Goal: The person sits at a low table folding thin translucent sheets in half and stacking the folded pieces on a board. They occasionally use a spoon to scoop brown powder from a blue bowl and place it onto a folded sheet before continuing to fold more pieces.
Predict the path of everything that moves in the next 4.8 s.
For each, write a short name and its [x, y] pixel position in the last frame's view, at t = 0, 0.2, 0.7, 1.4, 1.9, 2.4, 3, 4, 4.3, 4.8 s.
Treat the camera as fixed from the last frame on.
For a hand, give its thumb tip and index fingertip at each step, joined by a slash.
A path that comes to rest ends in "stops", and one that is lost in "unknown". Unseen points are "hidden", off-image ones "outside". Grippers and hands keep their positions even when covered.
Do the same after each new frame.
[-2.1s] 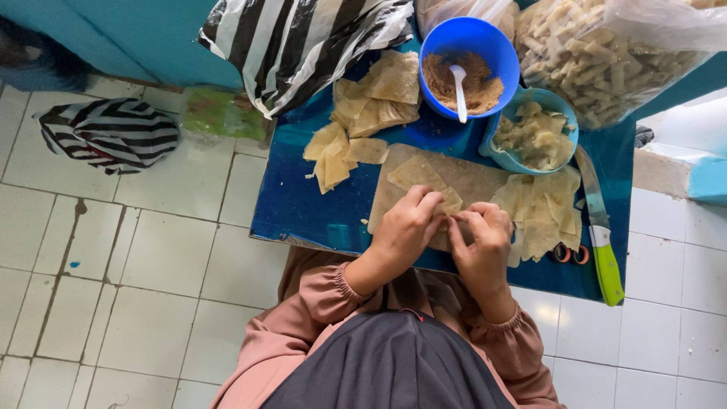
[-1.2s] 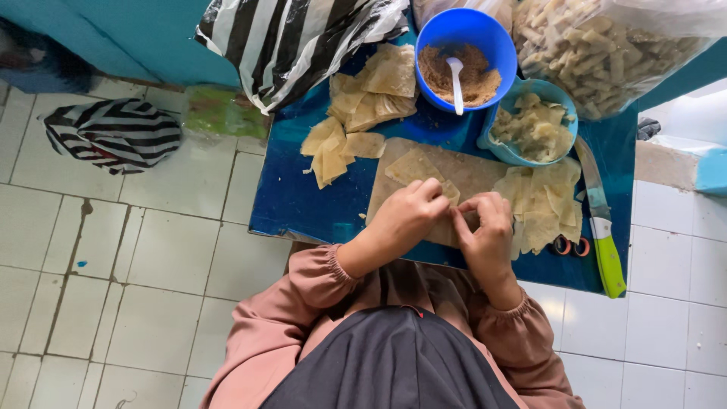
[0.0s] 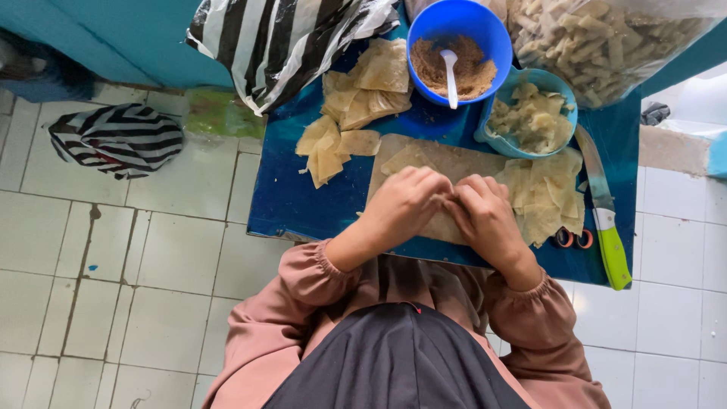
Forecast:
white plastic spoon: [451, 76] [451, 76] [451, 76] [451, 76] [451, 76] [451, 76] [461, 52] [482, 145] [450, 190] [449, 198]
thin translucent wrapper sheet: [446, 197] [446, 209] [444, 201] [437, 190] [556, 146] hidden hidden hidden hidden hidden
thin translucent wrapper sheet: [407, 160] [407, 160] [407, 160] [407, 160] [407, 160] [407, 160] [450, 195] [417, 189] stops
left hand: [438, 202]/[443, 190] [438, 214]/[442, 206] [430, 219]/[438, 196] [419, 193]/[432, 158] [396, 170]/[387, 160] [399, 162]/[391, 154] [447, 174]/[447, 157] [398, 183]/[392, 182] [394, 186]/[392, 182] [398, 190]/[396, 186]
right hand: [448, 206]/[449, 197] [451, 217]/[449, 208] [450, 211]/[451, 202] [444, 198]/[448, 188] [538, 124]/[543, 124] [581, 19]/[573, 8] [478, 39]/[475, 39] [542, 151]/[523, 146] [488, 206]/[483, 196] [481, 218]/[480, 211]

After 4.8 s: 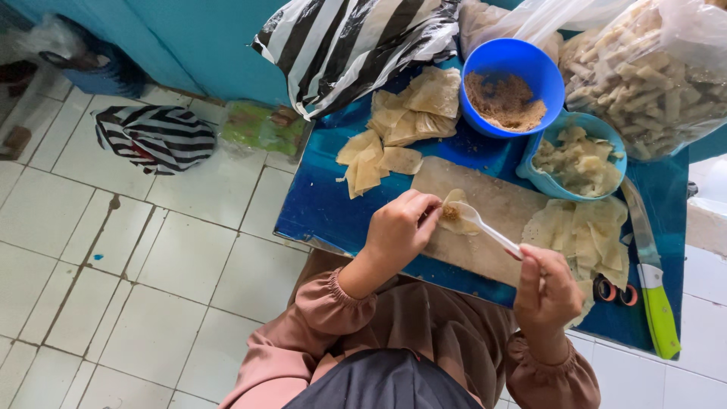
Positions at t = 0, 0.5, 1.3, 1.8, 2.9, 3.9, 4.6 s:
white plastic spoon: [488, 229] [542, 152] [515, 98] stops
thin translucent wrapper sheet: [458, 215] [451, 214] [453, 210] [453, 204] [454, 196] [445, 212] [451, 202]
left hand: [439, 210]/[438, 206] [437, 217]/[439, 208] [442, 211]/[438, 209] [444, 207]/[446, 196] [447, 195]/[443, 190] [435, 209]/[435, 204] [430, 213]/[436, 202]
right hand: [531, 253]/[530, 245] [593, 175]/[582, 170] [466, 223]/[475, 222] [457, 212]/[461, 204] [454, 206]/[457, 198] [450, 221]/[453, 212] [453, 210]/[456, 199]

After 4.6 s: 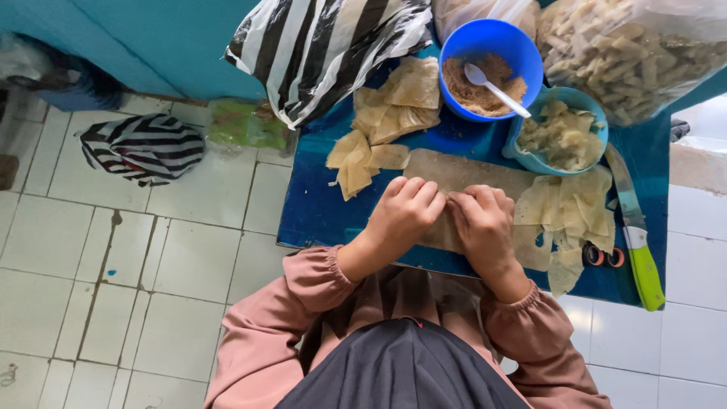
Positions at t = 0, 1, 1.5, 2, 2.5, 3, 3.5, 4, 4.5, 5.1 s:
thin translucent wrapper sheet: [448, 199] outside hidden hidden hidden hidden hidden hidden hidden hidden
stack of translucent wrapper sheets: [399, 122] [399, 122] [399, 122] [387, 110] [383, 98] [388, 142] [394, 156] [381, 166] [395, 153] [423, 154]
triangular bunch of wrapper sheets: hidden hidden hidden hidden hidden hidden [401, 139] [396, 111] [398, 105] [398, 105]
left hand: [429, 211]/[434, 200] [377, 326]/[377, 317] [374, 228]/[379, 210] [366, 160]/[365, 149] [343, 121]/[374, 115] [341, 129]/[381, 109] [382, 156]/[394, 138] [353, 163]/[368, 137] [362, 182]/[372, 132] [410, 144]/[416, 132]
right hand: [451, 205]/[452, 196] [684, 27]/[690, 26] [424, 127]/[421, 119] [396, 99]/[390, 90] [398, 104]/[391, 89] [387, 155]/[393, 134] [401, 156]/[403, 146] [399, 128]/[400, 109] [395, 184]/[400, 156] [436, 160]/[430, 147]

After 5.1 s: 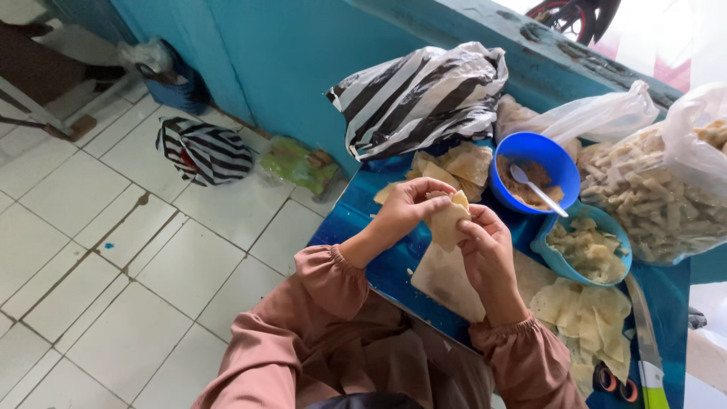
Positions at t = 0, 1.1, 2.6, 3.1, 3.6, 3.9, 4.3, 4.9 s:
stack of translucent wrapper sheets: [450, 220] [435, 227] [446, 228] [447, 236] [444, 248] [444, 248] [449, 246] [433, 228]
left hand: [446, 199]/[453, 192] [426, 190]/[432, 184] [429, 188]/[470, 192] [445, 206]/[474, 202] [457, 233]/[469, 211] [458, 236]/[471, 214] [457, 229]/[473, 217] [431, 204]/[446, 199]
right hand: [464, 222]/[462, 209] [451, 223]/[449, 213] [445, 245]/[449, 235] [450, 247]/[454, 240] [456, 244]/[460, 235] [459, 238]/[458, 229] [475, 230]/[471, 224] [517, 218]/[512, 214]

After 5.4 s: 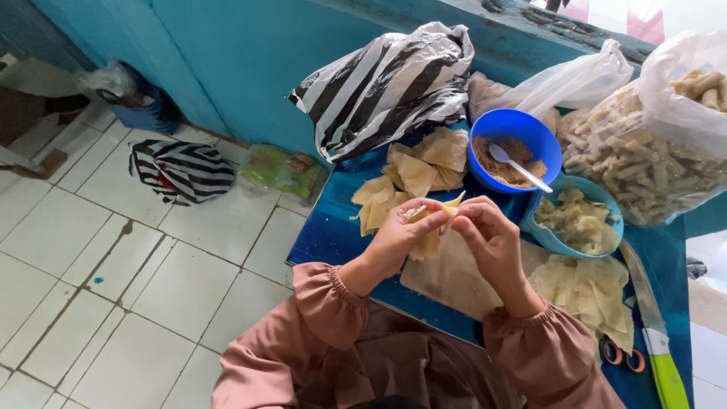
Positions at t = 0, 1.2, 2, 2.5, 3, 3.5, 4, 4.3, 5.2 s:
stack of translucent wrapper sheets: [424, 231] [429, 240] [408, 213] [413, 235] [423, 233] [422, 227] [408, 234] [406, 247] [433, 237]
thin translucent wrapper sheet: [452, 207] [450, 220] [477, 212] [443, 239] [453, 240] [442, 239] [445, 229] [446, 223] [446, 223]
thin translucent wrapper sheet: hidden hidden hidden hidden hidden hidden [439, 232] [452, 231] [453, 237]
left hand: [441, 214]/[445, 212] [445, 226]/[452, 219] [408, 198]/[406, 182] [439, 215]/[447, 218] [448, 239]/[444, 237] [440, 231]/[426, 224] [433, 227]/[433, 213] [433, 245]/[434, 227] [441, 233]/[435, 229]
right hand: [455, 223]/[455, 216] [465, 221]/[461, 222] [521, 204]/[516, 204] [440, 246]/[441, 234] [463, 226]/[459, 222] [454, 231]/[460, 227] [449, 240]/[445, 228] [464, 244]/[463, 220] [455, 243]/[466, 234]

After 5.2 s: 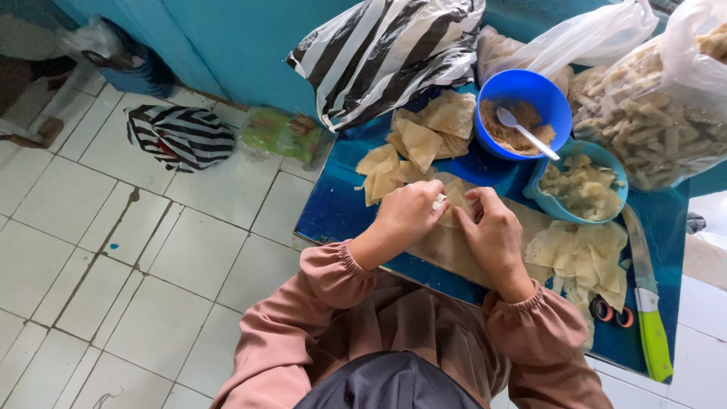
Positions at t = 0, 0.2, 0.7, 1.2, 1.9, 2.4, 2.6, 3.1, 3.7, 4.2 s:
stack of translucent wrapper sheets: [437, 203] [415, 203] [419, 203] [418, 227] [417, 232] [420, 239] [432, 244] [414, 239] [424, 224] [407, 200]
thin translucent wrapper sheet: hidden hidden hidden hidden hidden hidden [443, 235] [481, 222] [449, 220] [442, 213]
left hand: [445, 200]/[439, 196] [425, 176]/[437, 173] [399, 180]/[434, 170] [407, 196]/[432, 178] [413, 223]/[425, 189] [427, 233]/[437, 203] [431, 238]/[445, 204] [422, 221]/[432, 217] [439, 225]/[433, 216] [423, 194]/[420, 190]
right hand: [458, 209]/[469, 200] [459, 206]/[466, 203] [414, 224]/[418, 212] [420, 227]/[423, 218] [436, 226]/[436, 220] [436, 240]/[435, 232] [453, 231]/[449, 224] [478, 232]/[483, 224] [461, 221]/[462, 217] [457, 212]/[461, 208]

